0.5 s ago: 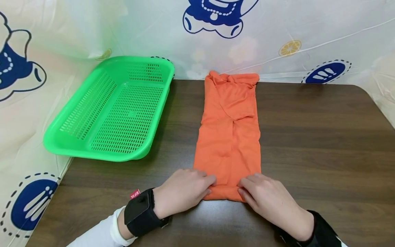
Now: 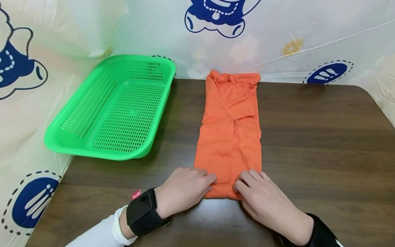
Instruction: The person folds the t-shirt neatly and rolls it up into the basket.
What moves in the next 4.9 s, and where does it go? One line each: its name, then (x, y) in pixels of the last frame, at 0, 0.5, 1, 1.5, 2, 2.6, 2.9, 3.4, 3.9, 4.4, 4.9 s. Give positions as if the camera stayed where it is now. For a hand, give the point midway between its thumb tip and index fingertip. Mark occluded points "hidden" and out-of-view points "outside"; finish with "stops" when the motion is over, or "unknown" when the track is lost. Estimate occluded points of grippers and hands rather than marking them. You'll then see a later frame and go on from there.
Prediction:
left hand: (203, 188) (206, 190) (206, 189) (205, 186) (205, 183) (206, 181) (209, 176) (212, 173) (214, 186) (215, 184) (210, 179)
right hand: (233, 195) (230, 198) (231, 193) (232, 187) (233, 185) (234, 188) (237, 185) (242, 186) (243, 187) (242, 185) (237, 179)

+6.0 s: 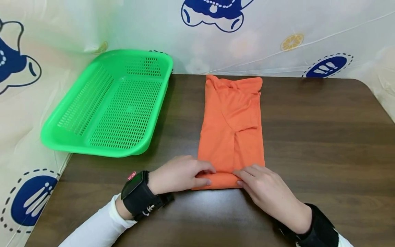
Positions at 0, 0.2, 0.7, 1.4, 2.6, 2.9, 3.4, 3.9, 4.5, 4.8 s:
orange t-shirt: (232, 134) (234, 135) (237, 140) (237, 141) (236, 140) (237, 140) (239, 143) (242, 145) stops
left hand: (207, 180) (208, 182) (212, 186) (211, 187) (205, 179) (204, 177) (214, 186) stops
right hand: (230, 181) (231, 180) (231, 181) (231, 182) (225, 183) (227, 182) (228, 182) (228, 183) (225, 185) (224, 189)

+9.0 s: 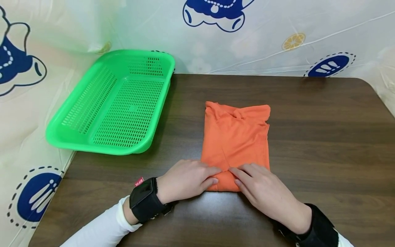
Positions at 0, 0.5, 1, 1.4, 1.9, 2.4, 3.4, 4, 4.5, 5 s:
orange t-shirt: (236, 148) (232, 150) (231, 149) (232, 149) (235, 149) (243, 153) (237, 153) (232, 151) (235, 151) (240, 151)
left hand: (210, 182) (205, 182) (208, 178) (210, 182) (209, 182) (210, 180) (207, 181) (206, 174) (207, 168) (211, 172)
right hand: (227, 178) (225, 185) (226, 183) (227, 181) (229, 177) (230, 175) (228, 177) (232, 177) (232, 173) (233, 170)

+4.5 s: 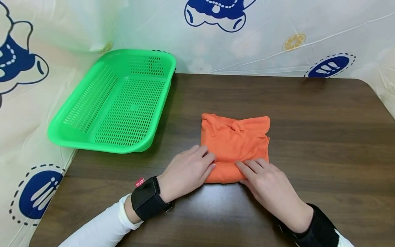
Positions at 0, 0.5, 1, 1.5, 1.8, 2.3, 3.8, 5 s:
orange t-shirt: (235, 150) (241, 150) (247, 155) (244, 158) (240, 158) (235, 157) (232, 159) (234, 164)

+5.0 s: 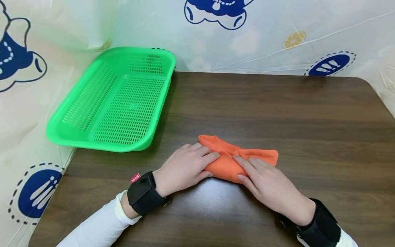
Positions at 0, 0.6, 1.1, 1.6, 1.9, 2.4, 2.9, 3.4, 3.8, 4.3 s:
orange t-shirt: (235, 163) (231, 165) (229, 166) (228, 167) (229, 169) (230, 169) (230, 172) (229, 173) (232, 174) hidden
right hand: (231, 168) (235, 164) (236, 166) (236, 168) (238, 168) (239, 168) (240, 168) (239, 169) (243, 176) unknown

